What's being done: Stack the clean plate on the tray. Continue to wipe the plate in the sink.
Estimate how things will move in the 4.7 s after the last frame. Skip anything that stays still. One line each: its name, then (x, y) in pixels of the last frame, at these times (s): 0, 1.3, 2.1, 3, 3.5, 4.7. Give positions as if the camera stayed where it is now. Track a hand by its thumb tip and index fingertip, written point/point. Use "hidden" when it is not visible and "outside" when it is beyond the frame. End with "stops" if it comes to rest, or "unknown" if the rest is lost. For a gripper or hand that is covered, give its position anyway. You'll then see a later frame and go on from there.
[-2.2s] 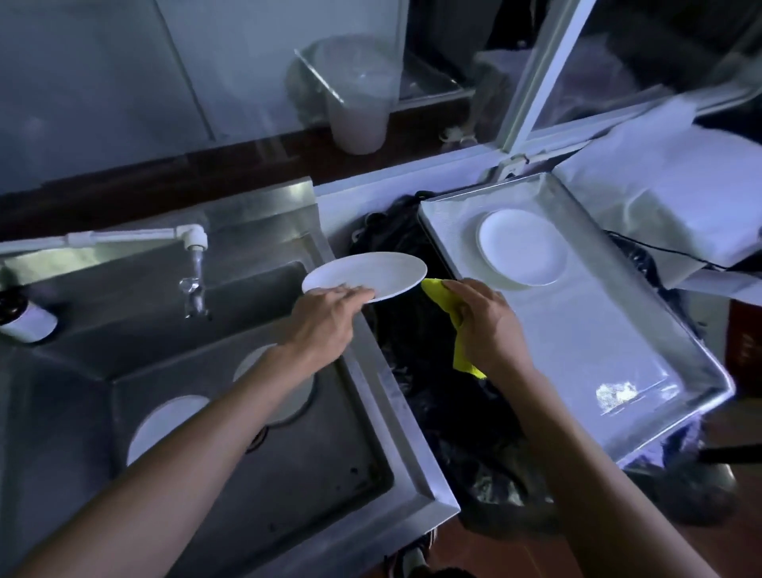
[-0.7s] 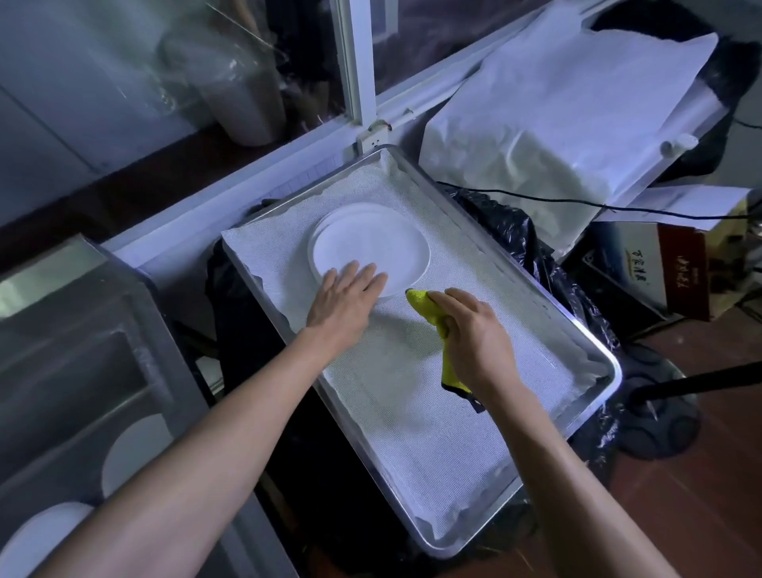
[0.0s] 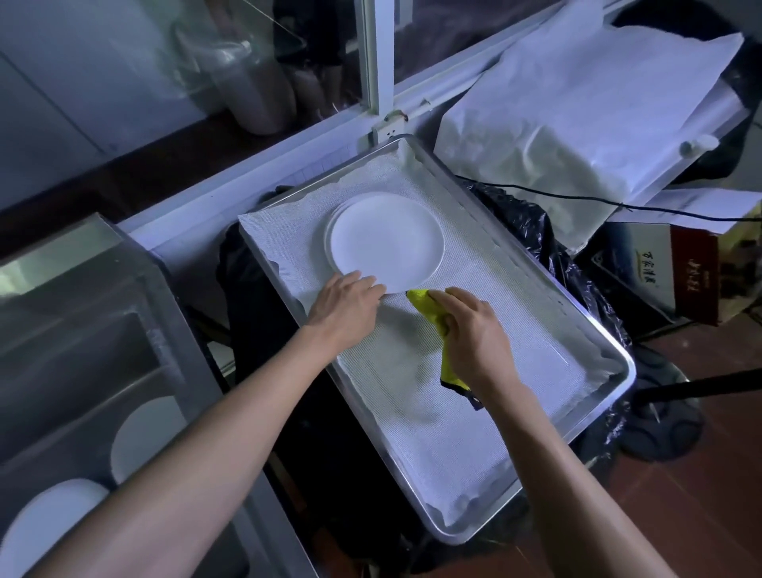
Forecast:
white plate: (149, 439) (149, 439) (149, 439) (150, 449) (135, 464) (39, 494)
yellow cloth with dark trim: (441, 331) (64, 477) (128, 446) (143, 444) (148, 465) (19, 495)
left hand: (370, 299)/(375, 290) (24, 514)/(40, 486) (106, 469)/(108, 450) (114, 465)/(115, 459) (104, 488)/(102, 485) outside/(14, 516)
right hand: (459, 324)/(431, 296) (76, 461)/(44, 448) (131, 430)/(110, 421) (145, 425)/(130, 416) (152, 447)/(134, 437) (35, 518)/(11, 498)

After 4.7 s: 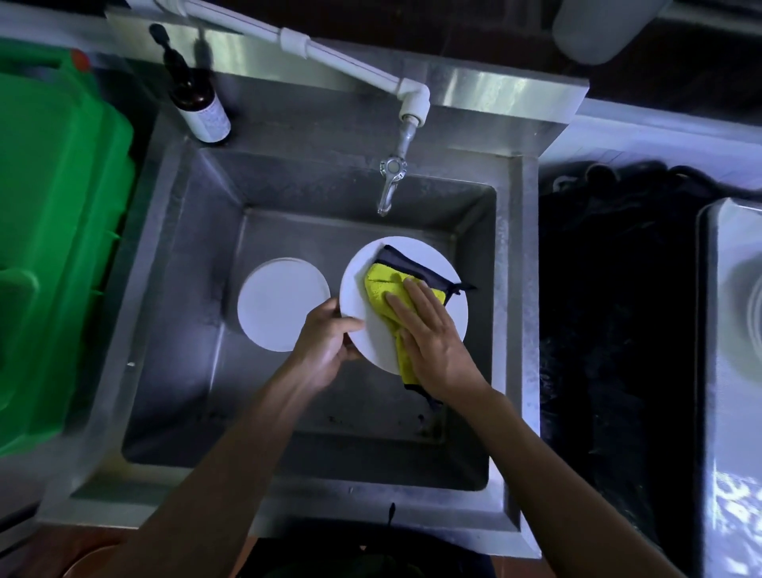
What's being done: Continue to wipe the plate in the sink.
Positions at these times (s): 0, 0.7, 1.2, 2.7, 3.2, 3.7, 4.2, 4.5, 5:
white plate: (402, 305) (403, 325) (391, 320) (378, 322) (391, 333) (398, 336) (386, 332) (384, 316) (386, 297)
yellow cloth with dark trim: (401, 298) (371, 272) (428, 282) (426, 297) (392, 267) (353, 304) (409, 273) (425, 284) (391, 315)
left hand: (364, 327)/(371, 303) (359, 342)/(370, 310) (355, 349)/(363, 314) (340, 350)/(347, 318) (343, 342)/(357, 313) (345, 355)/(362, 331) (346, 353)/(358, 320) (348, 347)/(356, 312) (358, 338)/(359, 302)
right hand: (405, 327)/(392, 294) (374, 295)/(363, 259) (430, 298)/(434, 262) (429, 325)/(430, 286) (403, 301)/(391, 255) (354, 348)/(348, 306) (413, 276)/(413, 239) (428, 293)/(437, 256) (380, 341)/(388, 302)

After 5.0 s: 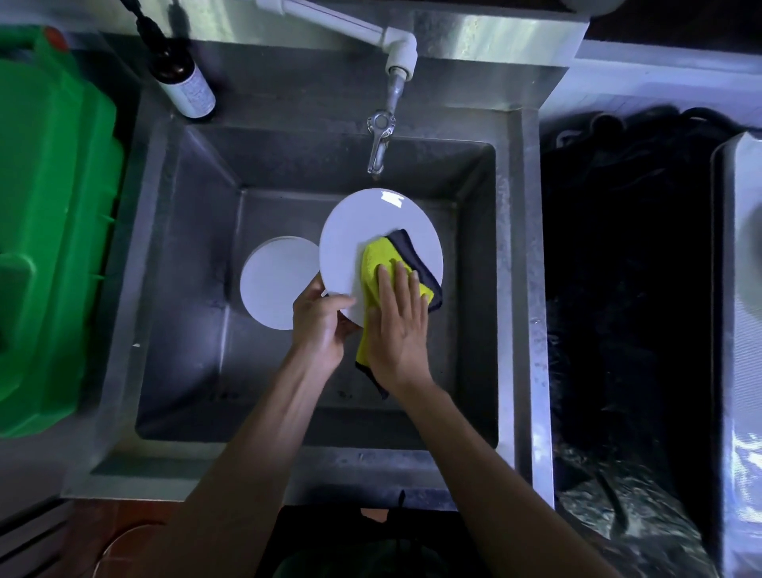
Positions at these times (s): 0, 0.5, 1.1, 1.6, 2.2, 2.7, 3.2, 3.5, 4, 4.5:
white plate: (381, 259) (368, 264) (379, 316) (374, 314) (383, 264) (363, 261) (367, 254) (369, 253) (372, 252) (367, 246)
yellow cloth with dark trim: (389, 280) (421, 292) (428, 276) (398, 261) (424, 239) (405, 269) (403, 283) (381, 272) (376, 262) (398, 266)
left hand: (358, 305)/(356, 269) (339, 310)/(340, 274) (334, 324)/(356, 297) (335, 304)/(374, 288) (327, 263)/(359, 296) (354, 254)/(363, 252) (355, 258)/(364, 252) (347, 248)/(364, 248) (339, 255)/(365, 255) (342, 256)/(366, 256)
right hand: (380, 307)/(386, 268) (419, 295)/(446, 264) (423, 273)/(422, 235) (409, 269)/(397, 238) (449, 261)/(443, 229) (437, 282)/(423, 256) (405, 278)/(405, 244) (392, 276)/(388, 247) (383, 284)/(374, 252) (399, 288)/(401, 256)

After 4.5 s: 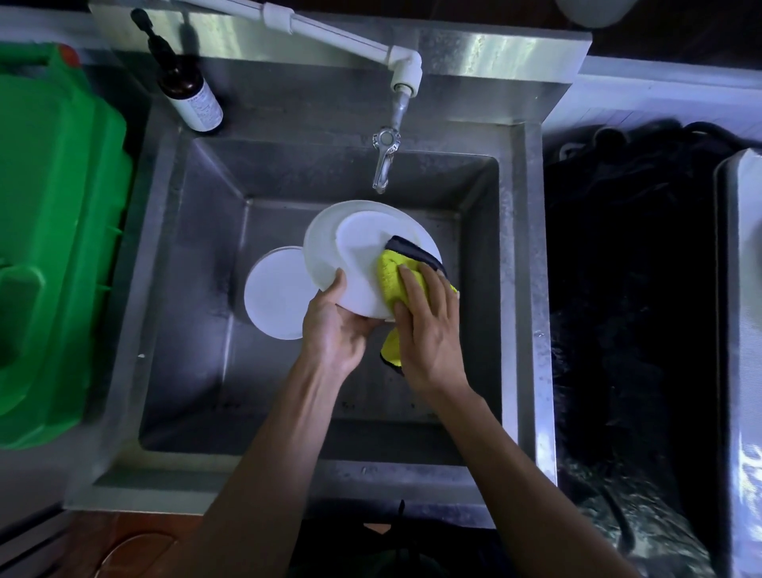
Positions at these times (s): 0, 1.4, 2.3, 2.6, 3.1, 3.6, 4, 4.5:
white plate: (371, 260) (388, 316) (380, 317) (372, 311) (366, 292) (353, 281) (353, 302) (355, 320)
yellow cloth with dark trim: (402, 280) (356, 267) (409, 299) (388, 305) (373, 312) (405, 305) (414, 294) (373, 270)
left hand: (347, 270)/(370, 269) (365, 320)/(374, 308) (363, 331)/(368, 317) (357, 315)/(367, 304) (339, 290)/(362, 291) (322, 286)/(336, 280) (323, 306)/(340, 297) (352, 313)/(361, 305)
right hand: (403, 302)/(405, 270) (373, 300)/(347, 269) (415, 292)/(414, 259) (393, 322)/(382, 292) (384, 338)/(371, 310) (419, 329)/(409, 295) (431, 298)/(417, 262) (388, 282)/(376, 246)

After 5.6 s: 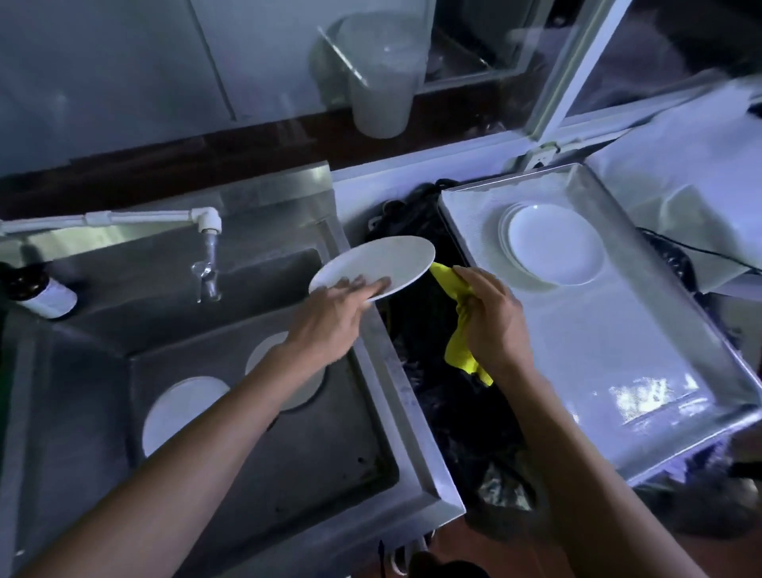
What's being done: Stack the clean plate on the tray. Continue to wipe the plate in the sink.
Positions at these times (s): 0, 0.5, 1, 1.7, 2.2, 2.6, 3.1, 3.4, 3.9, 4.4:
white plate: (373, 268) (522, 242) (565, 242) (566, 245) (566, 246) (566, 246) hidden hidden hidden hidden
yellow cloth with dark trim: (458, 319) (609, 327) (639, 336) (627, 342) (565, 322) (401, 315) (281, 352) (277, 350) (284, 349) (289, 352)
left hand: (355, 305)/(386, 278) (502, 266)/(534, 251) (542, 271)/(572, 253) (550, 288)/(561, 268) (491, 307)/(490, 295) (335, 351)/(339, 346) (235, 378)/(240, 361) (237, 371)/(243, 358) (245, 367)/(252, 360) (254, 364)/(254, 356)
right hand: (481, 301)/(457, 267) (631, 320)/(604, 283) (664, 332)/(639, 297) (644, 339)/(626, 304) (587, 321)/(562, 284) (420, 310)/(393, 277) (297, 343)/(269, 323) (291, 340)/(265, 324) (295, 335)/(271, 324) (299, 338)/(278, 327)

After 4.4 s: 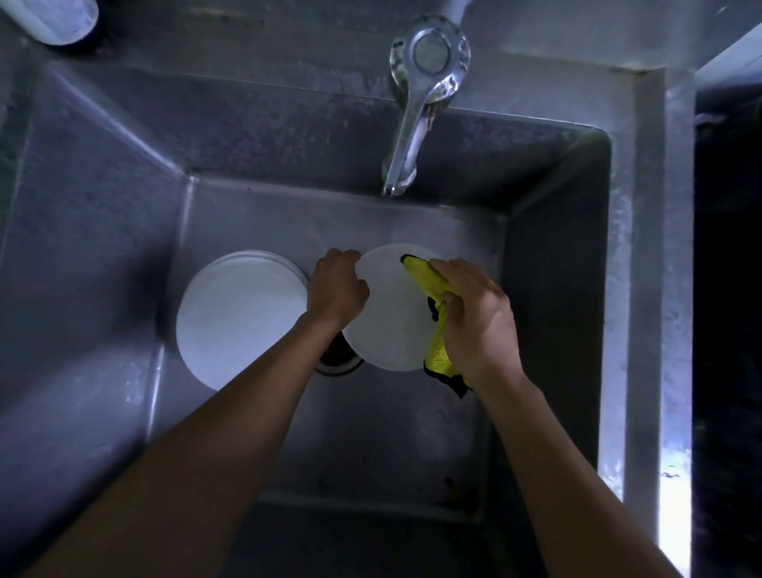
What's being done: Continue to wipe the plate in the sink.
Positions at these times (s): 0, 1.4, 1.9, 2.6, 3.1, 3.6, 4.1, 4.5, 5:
white plate: (398, 307) (402, 359) (440, 395) (449, 414) (439, 464) (415, 418) (405, 391) (398, 431) (446, 489)
yellow cloth with dark trim: (436, 315) (456, 417) (426, 419) (398, 418) (462, 347) (469, 403) (385, 460) (478, 412) (431, 352)
left hand: (357, 280)/(359, 265) (352, 369)/(365, 342) (354, 447)/(371, 389) (342, 486)/(370, 406) (348, 536)/(373, 440) (338, 503)/(348, 417) (329, 485)/(338, 404) (306, 521)/(327, 433) (337, 544)/(365, 461)
right hand: (463, 300)/(435, 261) (488, 420)/(455, 355) (434, 474)/(417, 397) (407, 490)/(374, 401) (488, 374)/(480, 286) (476, 460)/(477, 371) (379, 541)/(375, 439) (492, 476)/(494, 384) (447, 412)/(425, 323)

